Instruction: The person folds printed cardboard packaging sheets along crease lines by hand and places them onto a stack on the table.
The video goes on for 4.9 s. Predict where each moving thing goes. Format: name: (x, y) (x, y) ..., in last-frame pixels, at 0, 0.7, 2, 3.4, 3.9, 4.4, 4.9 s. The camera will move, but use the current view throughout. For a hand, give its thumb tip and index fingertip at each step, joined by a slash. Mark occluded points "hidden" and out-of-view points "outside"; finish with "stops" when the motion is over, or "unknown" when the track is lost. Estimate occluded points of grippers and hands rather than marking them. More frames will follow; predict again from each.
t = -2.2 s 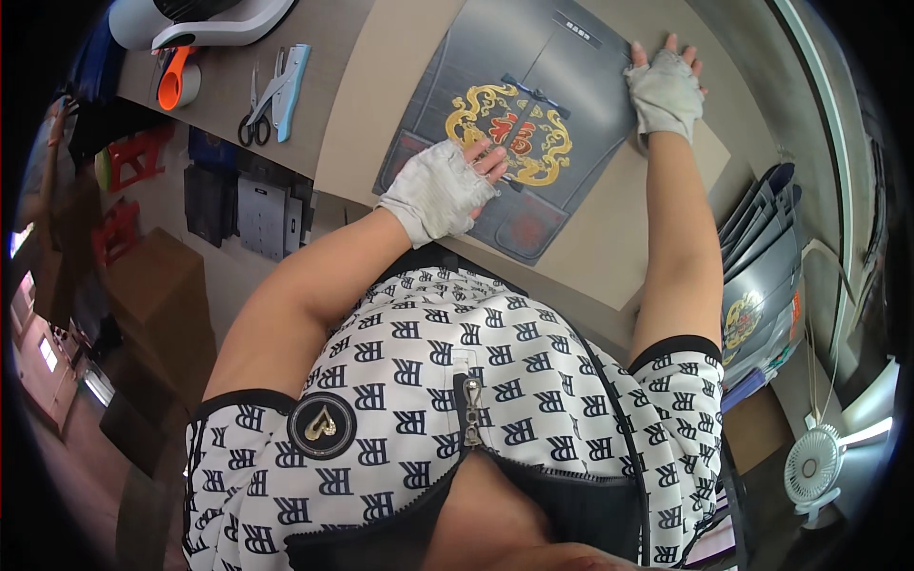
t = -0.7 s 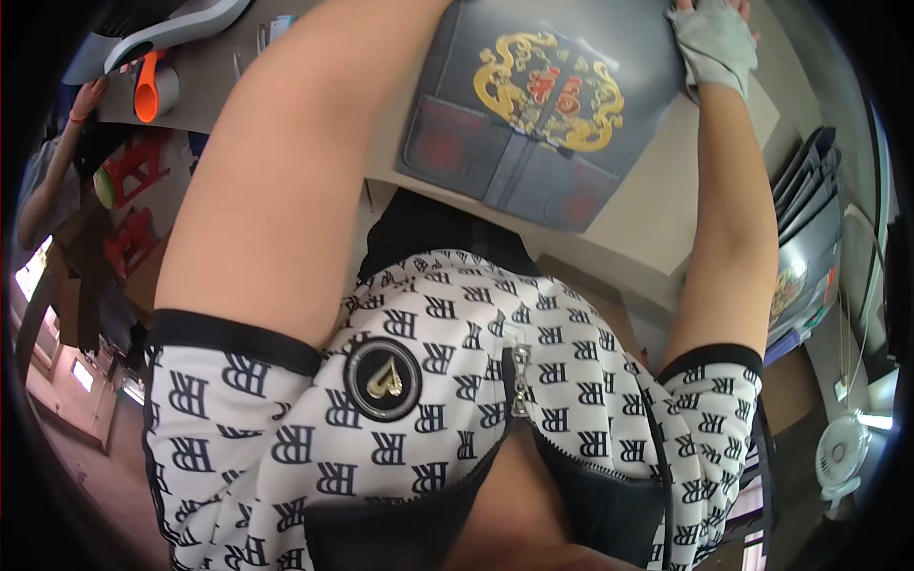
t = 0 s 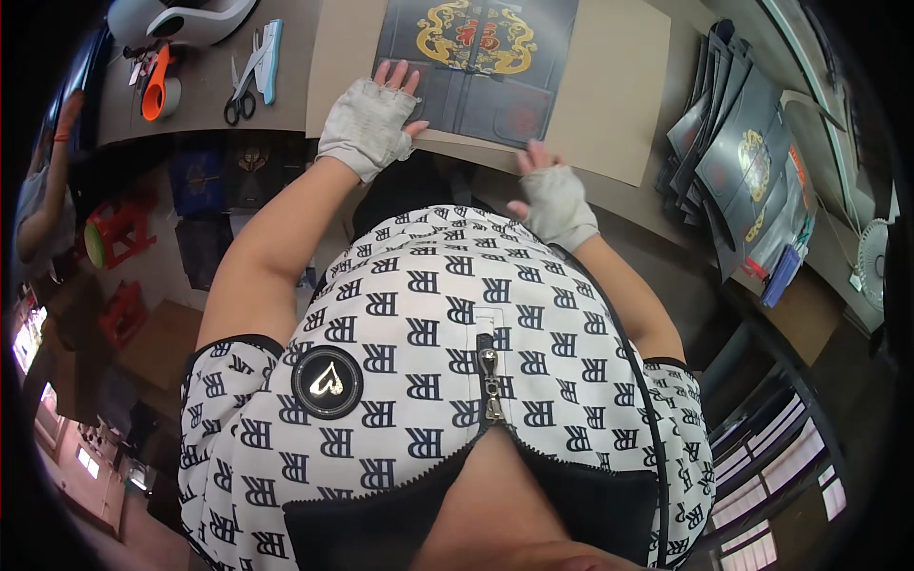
left hand: (414, 119)/(411, 74) (421, 108)/(417, 63) (403, 115)/(405, 79) (399, 112)/(398, 77) (457, 58)/(474, 25) (456, 64)/(475, 33) (464, 58)/(477, 32)
right hand: (512, 207)/(520, 154) (585, 70)/(539, 103) (476, 132)/(473, 97) (463, 119)/(464, 88) (460, 123)/(463, 94) (460, 125)/(462, 92) (462, 129)/(473, 80)

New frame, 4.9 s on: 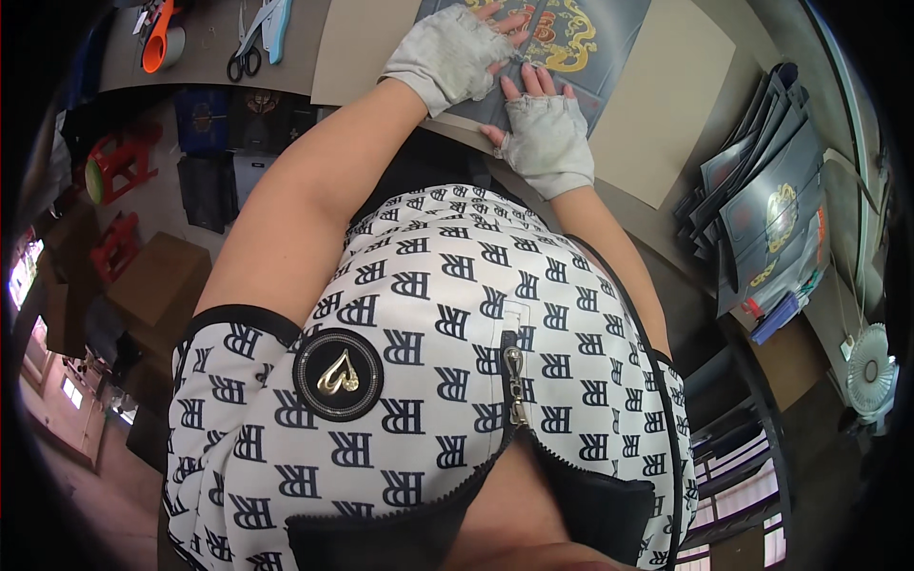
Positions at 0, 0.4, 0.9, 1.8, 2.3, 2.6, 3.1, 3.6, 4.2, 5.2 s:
dark grey packaging sheet with gold and red emblem: (544, 24) (544, 24) (544, 24) (544, 24) (544, 24) (544, 24) (544, 24) (544, 24) (544, 24) (711, 83)
left hand: (501, 59)/(520, 32) (502, 57)/(521, 28) (503, 65)/(523, 30) (488, 70)/(513, 39) (494, 69)/(518, 41) (487, 64)/(509, 34) (486, 71)/(507, 40) (492, 67)/(510, 36) (439, 51)/(394, 26) (628, 71)/(621, 24)
right hand: (487, 129)/(508, 80) (488, 123)/(508, 78) (509, 139)/(525, 92) outside outside (542, 68)/(556, 15) (517, 193)/(524, 138) (615, 63)/(577, 104) (596, 110)/(603, 126) (694, 156)/(690, 152)

